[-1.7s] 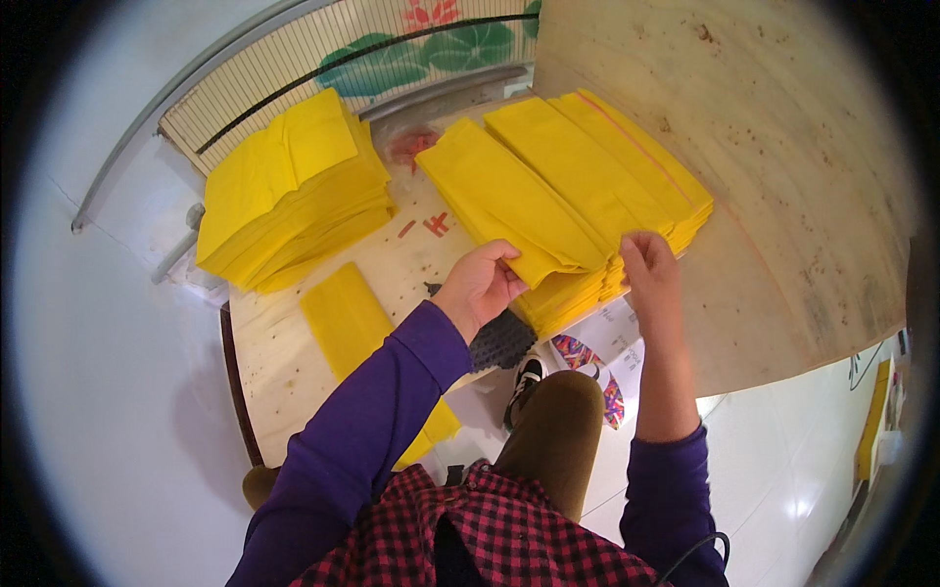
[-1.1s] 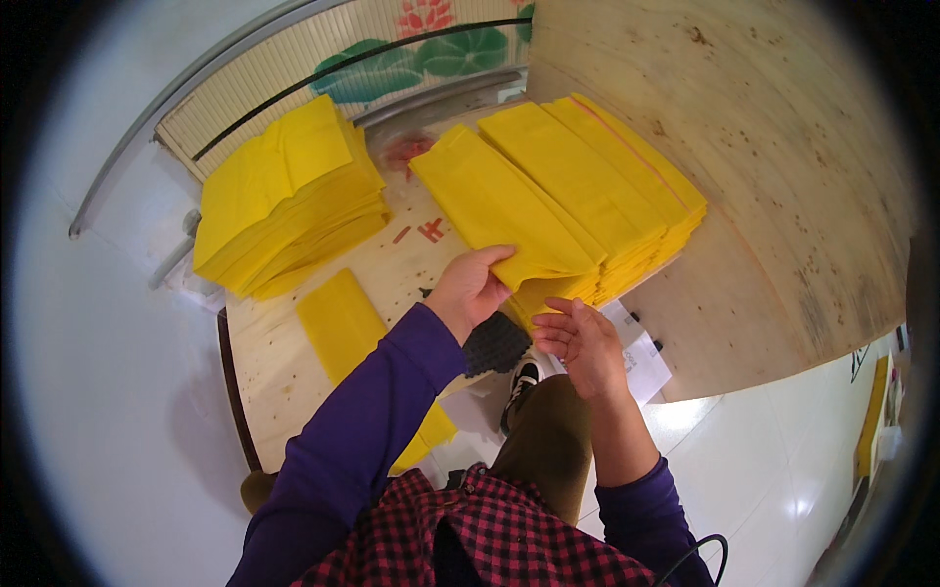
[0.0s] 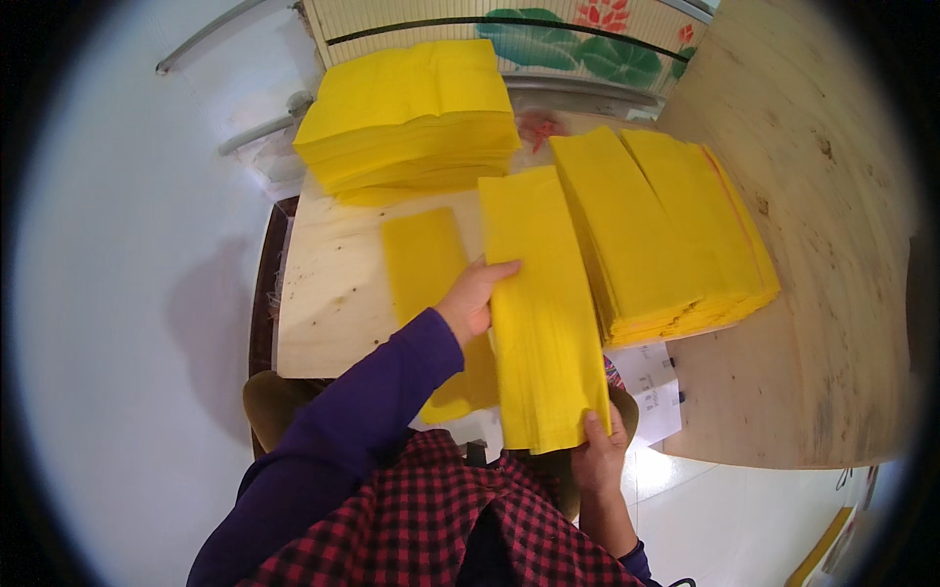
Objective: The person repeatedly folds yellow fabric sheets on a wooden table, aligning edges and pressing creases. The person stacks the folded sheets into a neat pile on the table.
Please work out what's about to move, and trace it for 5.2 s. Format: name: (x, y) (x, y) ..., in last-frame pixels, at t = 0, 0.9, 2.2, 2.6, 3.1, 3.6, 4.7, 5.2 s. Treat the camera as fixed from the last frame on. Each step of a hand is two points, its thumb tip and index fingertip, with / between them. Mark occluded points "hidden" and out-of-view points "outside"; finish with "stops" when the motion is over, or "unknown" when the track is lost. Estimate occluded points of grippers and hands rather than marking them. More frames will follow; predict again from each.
folded yellow fabric sheets: (540, 308) (437, 312) (437, 315) (438, 315) (432, 314) (440, 292) stops
left hand: (518, 261)/(526, 250) (417, 271)/(422, 256) (399, 269)/(398, 238) (398, 275)/(395, 242) (442, 272)/(435, 239) unknown
right hand: (590, 412)/(588, 388) (499, 375)/(494, 366) (502, 386)/(498, 397) (507, 391)/(516, 399) (500, 366)/(506, 351) (479, 361)/(489, 328) (438, 353)/(460, 304) (518, 352)/(522, 321)

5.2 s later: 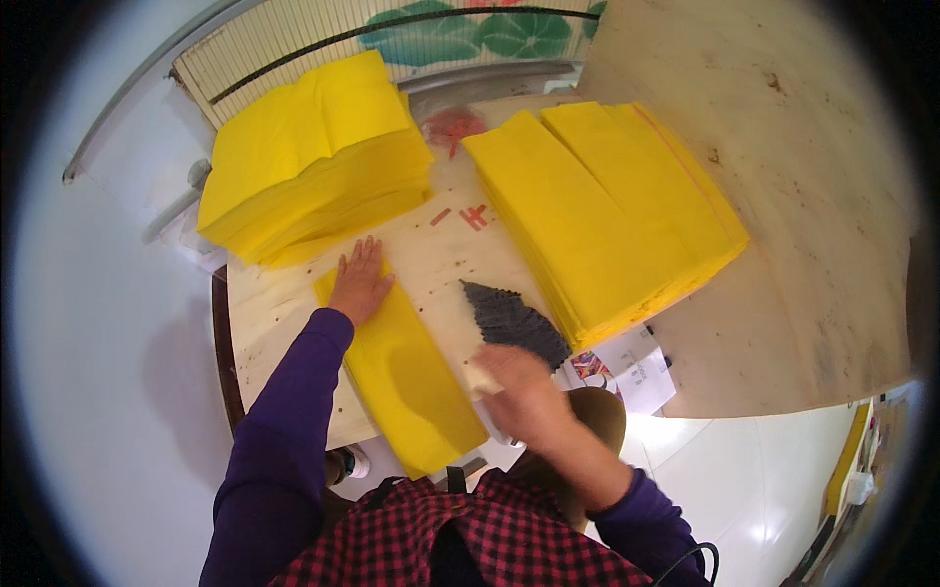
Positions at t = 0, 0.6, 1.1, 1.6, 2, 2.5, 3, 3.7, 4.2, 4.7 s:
folded yellow fabric sheets: (555, 217) (559, 217) (561, 224) (496, 332) (408, 352) (408, 354) (406, 355) (403, 357) (400, 357) (417, 363)
left hand: (389, 277)/(377, 243) (515, 267)/(523, 268) (520, 232)/(541, 244) (429, 277)/(449, 271) (355, 319)/(359, 304) (355, 330)/(352, 310) (357, 335)/(346, 307) (374, 440)/(385, 436) (417, 436)/(428, 427) (453, 443)/(465, 431)
right hand: (483, 389)/(478, 358) (626, 243)/(638, 235) (628, 246)/(621, 249) (560, 382)/(556, 373) (466, 393)/(466, 387) (465, 392)/(469, 382) (465, 401)/(470, 380) (492, 400)/(474, 411) (479, 412)/(463, 404) (496, 412)/(481, 400)

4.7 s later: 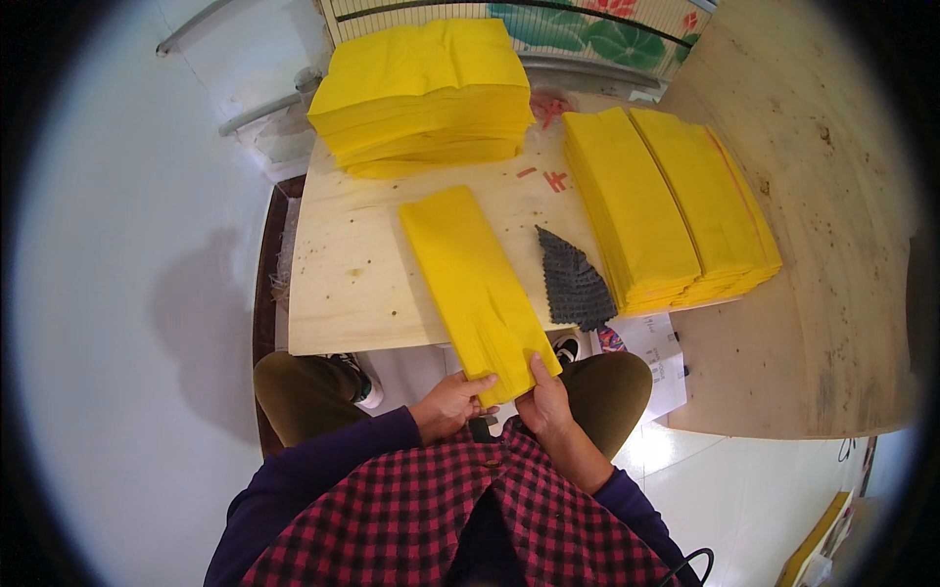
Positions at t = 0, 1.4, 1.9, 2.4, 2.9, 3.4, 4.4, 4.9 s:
folded yellow fabric sheets: (474, 293) (632, 205) (659, 192) (775, 194) (740, 207) (740, 208) (741, 193) (741, 193)
left hand: (490, 373)/(501, 368) (598, 148)/(602, 152) (616, 128)/(619, 130) (752, 120)/(749, 119) (719, 144)/(715, 145) (713, 148)/(710, 146) (639, 159)/(631, 121) (369, 282)/(359, 257)
right hand: (537, 353)/(524, 341) (679, 259)/(671, 257) (701, 279)/(694, 269) (809, 249)/(802, 241) (774, 244)/(766, 248) (772, 250)/(764, 251) (774, 272)/(785, 268) (684, 322)/(702, 296)

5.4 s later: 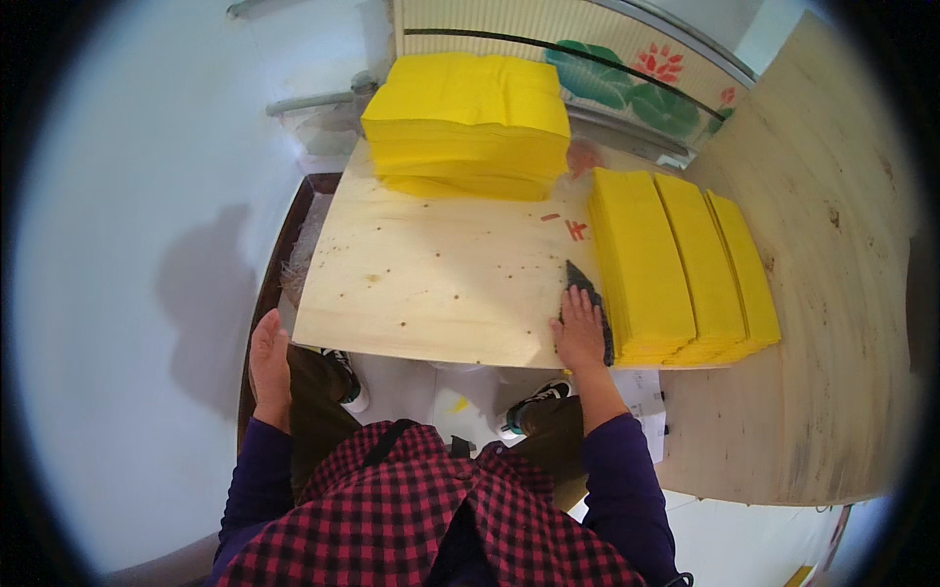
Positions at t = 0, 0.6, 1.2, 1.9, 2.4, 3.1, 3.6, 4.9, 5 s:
right hand: (553, 321)/(568, 292) (562, 310)/(575, 289) (487, 206)/(483, 208) (474, 155)/(467, 161) (469, 167)/(467, 169) (449, 161)/(443, 163) (439, 159)/(444, 159) (412, 131)/(411, 94) (407, 136)/(401, 97)

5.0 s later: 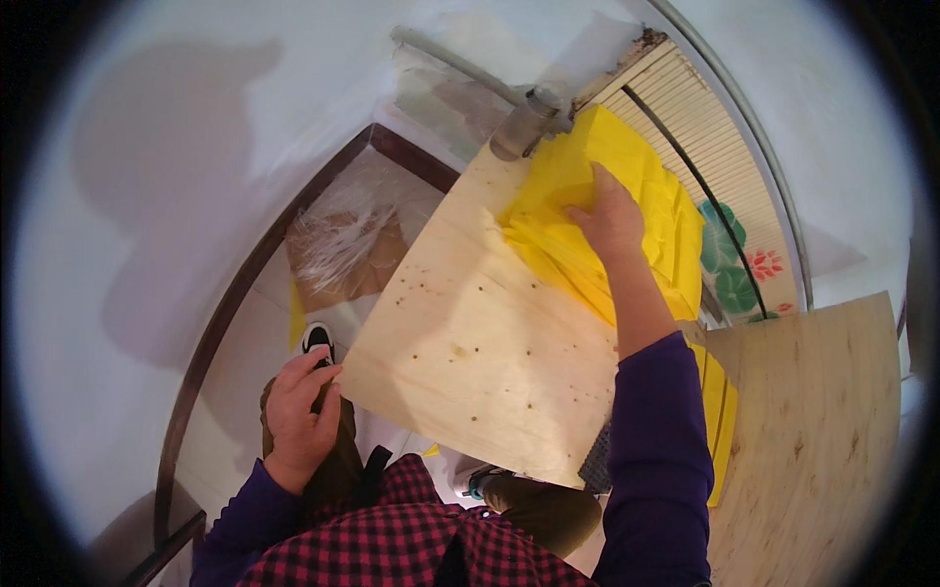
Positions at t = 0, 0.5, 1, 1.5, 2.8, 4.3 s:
left hand: (333, 389)/(334, 370) (321, 382)/(326, 361) (549, 318)/(585, 285) (627, 266)/(657, 235) (620, 273)/(644, 242) (626, 274)/(646, 235)
right hand: (571, 209)/(594, 163) (564, 365)/(592, 344) (585, 371)/(588, 362) (587, 373)/(585, 362) (645, 318)/(641, 305) (659, 304)/(662, 285)

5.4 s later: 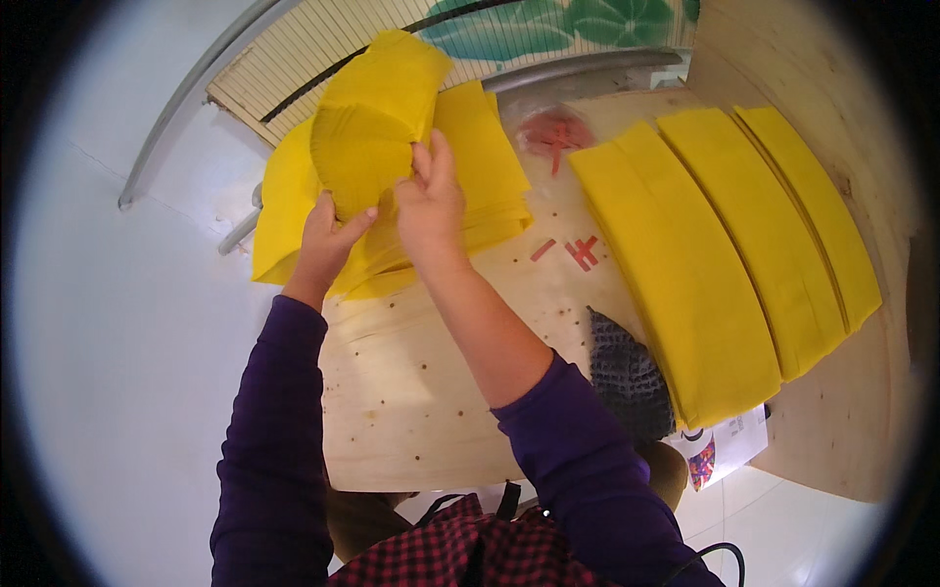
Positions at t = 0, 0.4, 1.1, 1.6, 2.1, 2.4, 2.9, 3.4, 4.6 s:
thick batch of unfolded yellow sheets: (352, 139) (367, 148) (364, 156) (355, 156) stops
left hand: (369, 213)/(357, 180) (396, 221)/(361, 154) (393, 211)/(368, 156) (391, 208)/(370, 159) (390, 207)/(370, 160) (390, 206)/(371, 161) (393, 207)/(372, 161) (393, 207)/(373, 161) (407, 211)/(382, 162)
right hand: (398, 177)/(432, 131) (459, 187)/(487, 149) (486, 202)/(518, 164) (486, 190)/(510, 150) (427, 222)/(422, 204) (433, 221)/(429, 202) (443, 216)/(439, 197) (503, 194)/(505, 169) (482, 98)/(488, 114)

